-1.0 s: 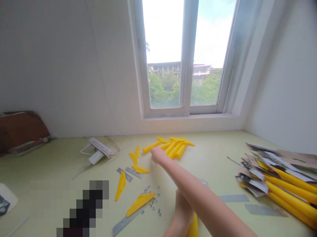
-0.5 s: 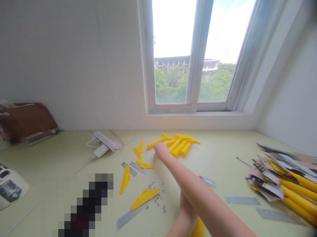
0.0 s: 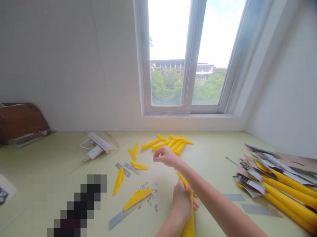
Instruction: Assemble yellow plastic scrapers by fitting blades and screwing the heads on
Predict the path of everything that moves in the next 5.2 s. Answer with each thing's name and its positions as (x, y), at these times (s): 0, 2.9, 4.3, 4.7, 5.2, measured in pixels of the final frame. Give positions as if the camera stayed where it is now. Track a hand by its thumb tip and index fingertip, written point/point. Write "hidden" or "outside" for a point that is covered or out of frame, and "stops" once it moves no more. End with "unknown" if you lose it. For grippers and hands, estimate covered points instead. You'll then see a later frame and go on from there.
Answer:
yellow plastic scraper: hidden (183, 212) (185, 211) (184, 210) (187, 174)
right hand: (156, 160)/(155, 160) (183, 170)/(183, 170) (192, 177)/(190, 179) (193, 175)/(193, 179) (194, 172)/(194, 176)

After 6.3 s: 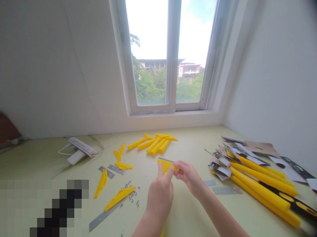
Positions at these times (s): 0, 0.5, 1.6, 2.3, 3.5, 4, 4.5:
yellow plastic scraper: (166, 169) (155, 191) (145, 184) (160, 193) (160, 193) (149, 186) (151, 188)
small screwdriver: hidden hidden (167, 168) (167, 168) hidden (175, 170) (174, 159)
left hand: (167, 179)/(171, 168) (157, 163)/(153, 158) (153, 161)/(151, 156) (170, 173)/(167, 165) (169, 171)/(166, 165) (155, 162)/(153, 158) (157, 163)/(153, 157)
right hand: (174, 164)/(175, 167) (167, 168)/(161, 168) (173, 158)/(172, 161) (173, 163)/(172, 166) (175, 159)/(171, 159) (178, 168)/(179, 170) (179, 161)/(178, 162)

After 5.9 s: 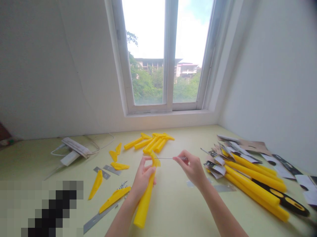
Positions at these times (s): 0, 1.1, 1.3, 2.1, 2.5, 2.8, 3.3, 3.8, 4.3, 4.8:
right hand: (176, 157)/(179, 162) (178, 156)/(178, 156) (178, 155)/(184, 166) (177, 156)/(176, 156) (178, 156)/(181, 163) (176, 158)/(177, 160) stops

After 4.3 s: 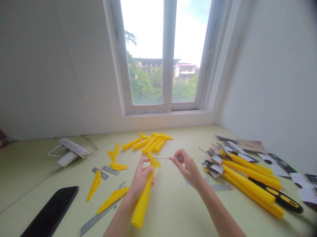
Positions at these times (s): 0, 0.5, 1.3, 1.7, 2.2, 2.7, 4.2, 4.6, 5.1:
yellow plastic scraper: (145, 190) (146, 191) (146, 191) (145, 190) (146, 191) (146, 191) (129, 180) (130, 180) (133, 182)
small screwdriver: (169, 158) (170, 159) (170, 158) (169, 158) (170, 158) (171, 156) (169, 167) stops
left hand: (154, 166)/(150, 162) (156, 166)/(151, 162) (156, 166)/(152, 162) (155, 166)/(151, 162) (155, 166)/(150, 162) (155, 166)/(150, 161) (134, 156)/(130, 152) (136, 156)/(131, 153) (139, 157)/(138, 154)
right hand: (174, 158)/(175, 160) (175, 157)/(178, 160) (174, 158)/(176, 161) (173, 160)/(174, 159) (174, 158)/(177, 160) (177, 154)/(178, 155) (136, 207)/(132, 206) (135, 206)/(132, 210) (139, 201)/(137, 205)

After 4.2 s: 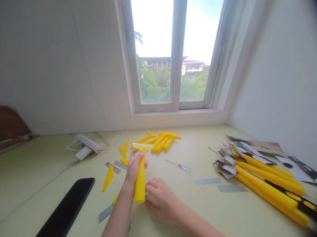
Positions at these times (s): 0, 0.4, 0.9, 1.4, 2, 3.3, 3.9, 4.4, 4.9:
yellow plastic scraper: (141, 174) (142, 175) (145, 177) (147, 178) (147, 178) (150, 181) (155, 186) (155, 186) (151, 180)
small screwdriver: (178, 165) (178, 165) (178, 165) (178, 165) (178, 165) (178, 165) hidden hidden (182, 159)
left hand: (145, 152)/(141, 149) (147, 153)/(143, 149) (150, 154)/(148, 151) (154, 155)/(151, 152) (153, 155)/(151, 153) (157, 159)/(155, 155) (167, 165)/(166, 160) (167, 164)/(164, 159) (158, 157)/(154, 154)
right hand: (148, 200)/(145, 199) (147, 199)/(145, 203) (151, 195)/(149, 199) (151, 197)/(142, 193) (157, 191)/(154, 194) (169, 174)/(168, 177) (176, 161)/(174, 164) (178, 158)/(175, 160) (186, 161)/(184, 161)

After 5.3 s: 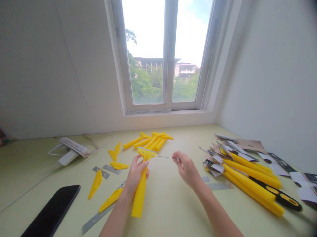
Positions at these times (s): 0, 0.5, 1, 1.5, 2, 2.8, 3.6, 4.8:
yellow plastic scraper: (141, 184) (141, 185) (142, 185) (142, 185) (142, 185) (143, 187) (143, 187) (139, 192)

